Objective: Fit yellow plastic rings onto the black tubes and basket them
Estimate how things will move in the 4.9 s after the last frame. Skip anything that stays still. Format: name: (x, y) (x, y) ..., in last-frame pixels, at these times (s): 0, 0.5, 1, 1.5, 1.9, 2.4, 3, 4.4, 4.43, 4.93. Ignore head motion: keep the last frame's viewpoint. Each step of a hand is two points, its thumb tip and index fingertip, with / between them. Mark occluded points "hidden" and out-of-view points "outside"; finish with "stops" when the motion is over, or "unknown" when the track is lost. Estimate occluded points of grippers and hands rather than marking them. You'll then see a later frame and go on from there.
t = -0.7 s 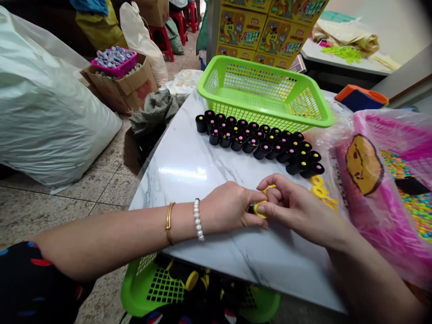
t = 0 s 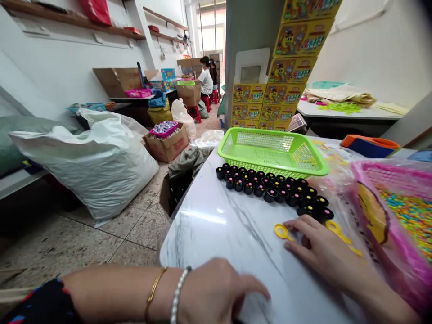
black plastic tube: (230, 183) (231, 183) (261, 240) (262, 241) (262, 240) (259, 242) (260, 243) (266, 252) (266, 251) (259, 247)
yellow plastic ring with tab: (281, 231) (277, 238) (280, 236) (279, 237) (279, 228) (265, 237) (262, 239) (268, 248) (268, 247) (264, 248)
left hand: outside/(262, 286) (236, 186)/(228, 181) (256, 251)/(262, 239) (263, 253)/(264, 238) (262, 252)/(262, 238) (264, 253)/(266, 239) (265, 242)/(274, 248) (271, 263)/(272, 241) (271, 264)/(271, 242) (274, 266)/(274, 248)
right hand: (287, 239)/(284, 232) (275, 244)/(273, 236) (284, 243)/(271, 230) (281, 243)/(275, 233) (286, 230)/(284, 221) (272, 245)/(263, 228) (266, 247)/(259, 233) (287, 262)/(281, 245) (287, 261)/(283, 246) (258, 245)/(270, 241)

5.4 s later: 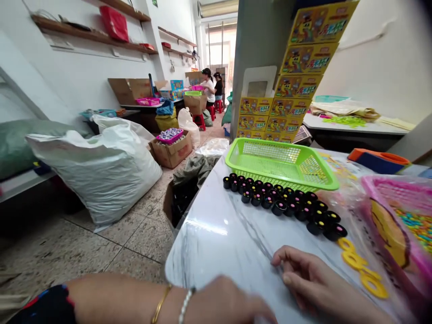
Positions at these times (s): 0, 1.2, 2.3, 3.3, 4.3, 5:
black plastic tube: (227, 182) (276, 255) (276, 261) (284, 264) (281, 267) (280, 260)
yellow plastic ring with tab: (372, 283) (309, 266) (284, 263) (288, 261) (284, 262) (278, 245)
yellow plastic ring with tab: (353, 259) hidden hidden hidden hidden (338, 270)
left hand: outside/(272, 323) (283, 278)/(283, 252) (285, 276)/(287, 267) (291, 263)/(297, 274) (287, 270)/(297, 259) (283, 262)/(288, 245)
right hand: (276, 272)/(274, 274) (305, 272)/(319, 268) (293, 273)/(282, 258) (306, 283)/(288, 254) (300, 261)/(307, 261) (343, 275)/(335, 266)

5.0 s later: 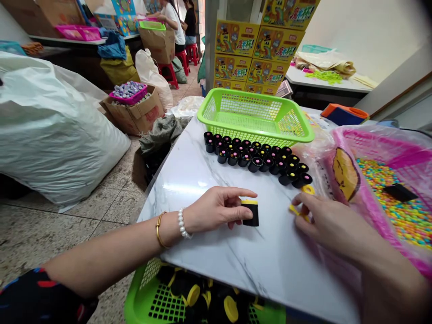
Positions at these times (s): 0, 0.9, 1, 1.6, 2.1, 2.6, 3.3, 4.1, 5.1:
black plastic tube: (222, 157) (222, 157) (222, 157) (224, 157) (249, 218) (243, 220) (249, 223) (247, 218) hidden
yellow plastic ring with tab: (297, 212) (275, 218) (273, 216) (269, 210) (259, 212) (253, 219) (253, 219) (252, 216) hidden
right hand: (300, 215)/(295, 208) (277, 220)/(279, 226) (275, 219)/(278, 225) (273, 216)/(272, 219) (263, 218)/(256, 203) (258, 225)/(246, 211) (265, 226)/(251, 207) (244, 219)/(254, 216) (267, 297)/(249, 274)

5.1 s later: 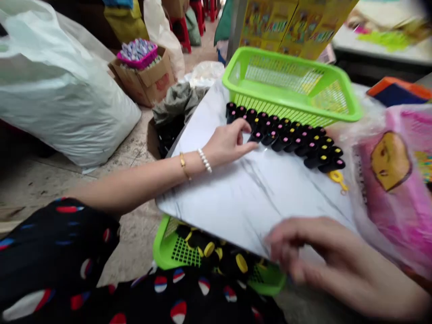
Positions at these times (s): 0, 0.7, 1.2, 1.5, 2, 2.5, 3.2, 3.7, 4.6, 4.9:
black plastic tube: (255, 137) (256, 142) (256, 139) (254, 144) (270, 183) (269, 189) (271, 193) (270, 194) (264, 193) (264, 191)
yellow plastic ring with tab: (336, 176) (336, 176) (336, 176) (336, 176) (336, 176) (314, 192) (286, 212) (287, 196) (274, 194) (275, 193)
left hand: (253, 150)/(249, 138) (257, 153)/(251, 138) (257, 152)/(252, 137) (255, 152)/(253, 143) (263, 190)/(268, 183) (268, 200)/(270, 187) (267, 201)/(268, 188) (267, 204)/(270, 193) (268, 203)/(273, 193) (269, 202)/(274, 197)
right hand: (288, 265)/(270, 244) (206, 252)/(200, 230) (224, 279)/(216, 237) unknown

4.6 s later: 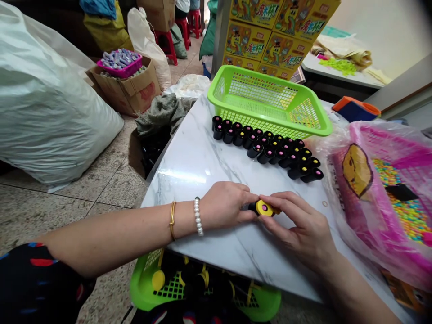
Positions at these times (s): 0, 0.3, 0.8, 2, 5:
left hand: (259, 217)/(263, 206) (260, 217)/(264, 210) (266, 205)/(266, 210) (263, 225)/(268, 205) unknown
right hand: (266, 214)/(261, 201) (266, 215)/(260, 204) (264, 215)/(261, 204) (265, 202)/(264, 197) outside

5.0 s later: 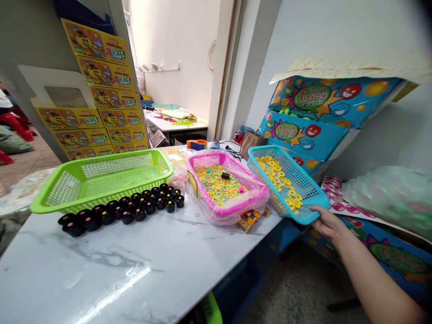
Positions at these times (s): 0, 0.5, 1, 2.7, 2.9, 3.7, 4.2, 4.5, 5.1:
blue plastic basket: (287, 183) (300, 154) (214, 154) (274, 181) stops
bunch of yellow plastic rings: (279, 180) (288, 171) (208, 183) (277, 187) (274, 186) (250, 182) (229, 178) (173, 234) (158, 245)
right hand: (307, 203)/(303, 204) (307, 192)/(308, 178) (237, 202)/(236, 182) (283, 170)/(284, 170) unknown

